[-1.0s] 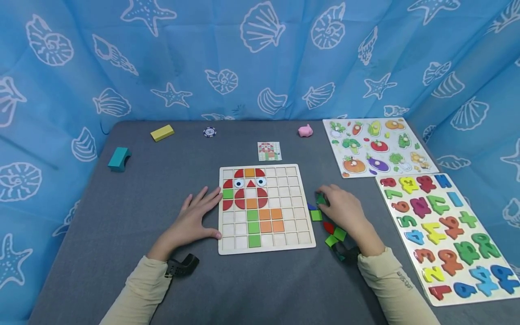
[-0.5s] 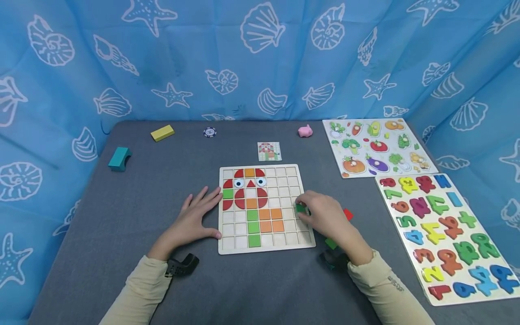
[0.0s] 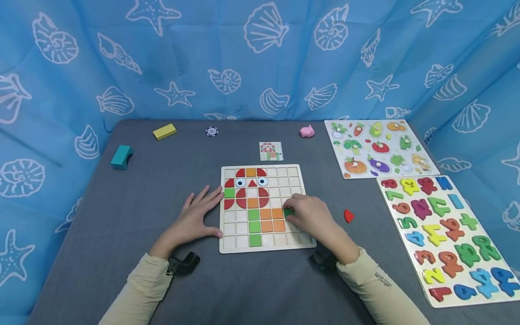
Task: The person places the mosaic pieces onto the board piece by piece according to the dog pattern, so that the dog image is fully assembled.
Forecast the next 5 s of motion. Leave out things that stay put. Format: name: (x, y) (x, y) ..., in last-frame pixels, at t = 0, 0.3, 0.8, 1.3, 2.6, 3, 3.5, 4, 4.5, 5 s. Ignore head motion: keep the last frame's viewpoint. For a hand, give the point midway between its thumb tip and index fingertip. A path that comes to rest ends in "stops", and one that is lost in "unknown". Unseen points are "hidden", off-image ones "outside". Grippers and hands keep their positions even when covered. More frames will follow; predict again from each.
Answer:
light green square tile: (317, 215) (317, 215) (317, 215) (317, 216) (291, 225) stops
light green square tile: (340, 234) (340, 234) (340, 234) (340, 234) (340, 234) (340, 234) (323, 230) (293, 236) stops
right hand: (290, 214) (302, 207) (335, 214) (323, 218) (334, 229) (345, 236) (328, 233) (299, 238) (307, 233) (349, 212)

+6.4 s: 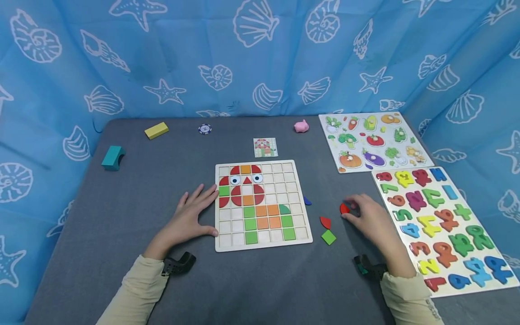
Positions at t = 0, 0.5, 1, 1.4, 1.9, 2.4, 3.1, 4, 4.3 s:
red quarter-circle tile: (344, 209) (339, 210) (336, 207) (331, 204) (279, 176) (268, 175) stops
light green square tile: (328, 237) (328, 237) (328, 237) (328, 237) (328, 237) (328, 237) (328, 237) (318, 225) (283, 193)
right hand: (348, 208) (342, 209) (339, 208) (333, 204) (281, 179) (269, 178) (332, 211) (324, 227) (292, 196)

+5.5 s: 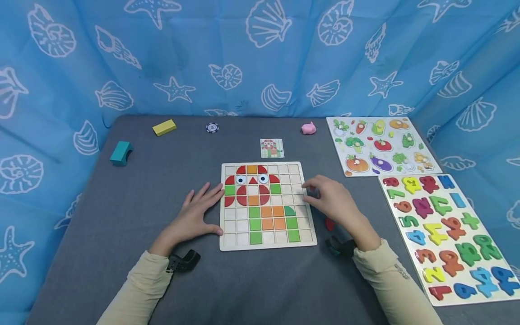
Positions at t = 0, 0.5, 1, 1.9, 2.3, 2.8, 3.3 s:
red quarter-circle tile: (330, 225) (329, 224) (314, 211) (278, 199) stops
right hand: (307, 195) (334, 228) (319, 214) (284, 200) (283, 201) (317, 197) (319, 203)

